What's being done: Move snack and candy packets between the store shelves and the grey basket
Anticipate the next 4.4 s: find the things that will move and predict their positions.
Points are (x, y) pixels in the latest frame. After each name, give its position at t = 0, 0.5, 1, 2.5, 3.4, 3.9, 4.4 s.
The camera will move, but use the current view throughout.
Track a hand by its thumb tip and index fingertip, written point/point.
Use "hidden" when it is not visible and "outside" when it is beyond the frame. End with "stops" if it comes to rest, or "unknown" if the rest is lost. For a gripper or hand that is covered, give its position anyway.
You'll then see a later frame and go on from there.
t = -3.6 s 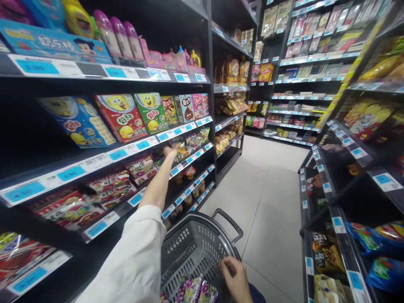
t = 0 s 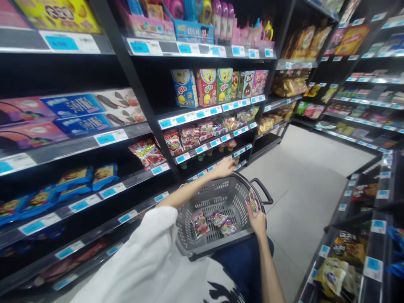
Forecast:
pink candy packet: (253, 203) (249, 201) (249, 202) (246, 207) (210, 132) hidden hidden
left hand: (234, 168)/(234, 166) (213, 139)/(210, 133) (215, 142)/(211, 139) (244, 211)/(249, 209) (209, 133)/(209, 130) unknown

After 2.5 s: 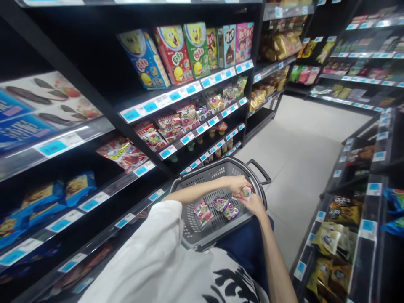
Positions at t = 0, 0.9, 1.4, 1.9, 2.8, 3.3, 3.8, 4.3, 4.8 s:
pink candy packet: (244, 192) (192, 117) hidden hidden hidden hidden hidden hidden hidden
pink candy packet: (203, 213) (203, 213) (203, 213) (203, 213) hidden hidden (243, 196) (238, 195) (237, 196)
left hand: (242, 196)/(247, 193) (192, 119)/(191, 114) unknown

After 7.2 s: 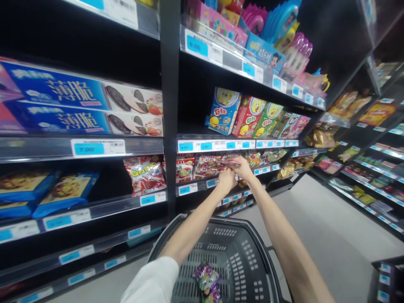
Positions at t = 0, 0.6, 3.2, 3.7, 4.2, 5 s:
left hand: (233, 179)/(232, 174) (230, 176)/(231, 172) (268, 171)/(271, 164) (267, 175)/(268, 165) (273, 193)/(275, 189) unknown

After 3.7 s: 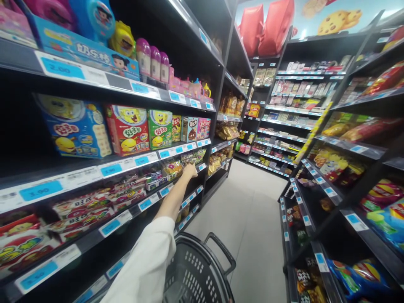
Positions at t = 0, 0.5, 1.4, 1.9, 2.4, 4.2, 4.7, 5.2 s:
left hand: (194, 177)/(193, 167) (197, 194)/(198, 189) unknown

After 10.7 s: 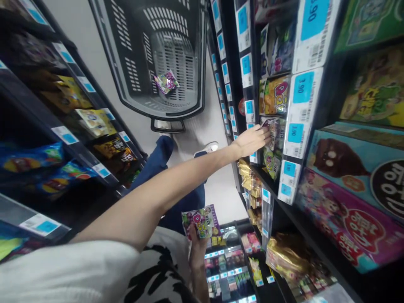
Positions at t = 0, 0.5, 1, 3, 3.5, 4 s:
purple grape candy packet: hidden hidden (271, 150) (276, 137) stops
left hand: (262, 142)/(268, 140) (260, 141)/(273, 139) (258, 147)/(264, 142) (255, 143)/(264, 138) (253, 149)/(261, 146) (249, 149)/(256, 146)

